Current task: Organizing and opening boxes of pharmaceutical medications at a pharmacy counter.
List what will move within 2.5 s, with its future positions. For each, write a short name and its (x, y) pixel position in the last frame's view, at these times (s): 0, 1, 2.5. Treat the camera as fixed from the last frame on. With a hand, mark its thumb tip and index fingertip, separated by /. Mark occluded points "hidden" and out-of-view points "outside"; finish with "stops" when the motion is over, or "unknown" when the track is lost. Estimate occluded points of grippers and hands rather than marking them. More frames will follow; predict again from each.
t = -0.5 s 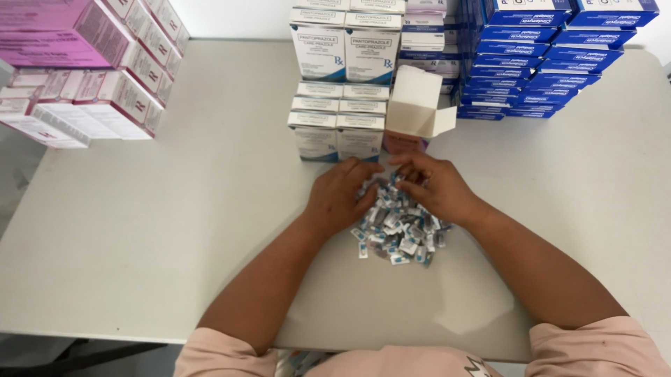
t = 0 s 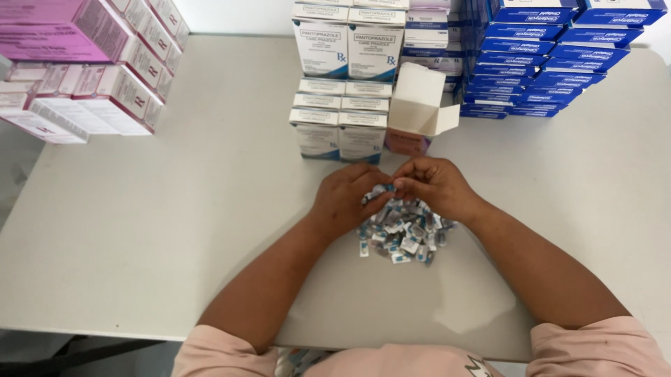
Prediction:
left hand: (390, 194)/(387, 181) (372, 188)/(387, 180) (379, 187)/(377, 175)

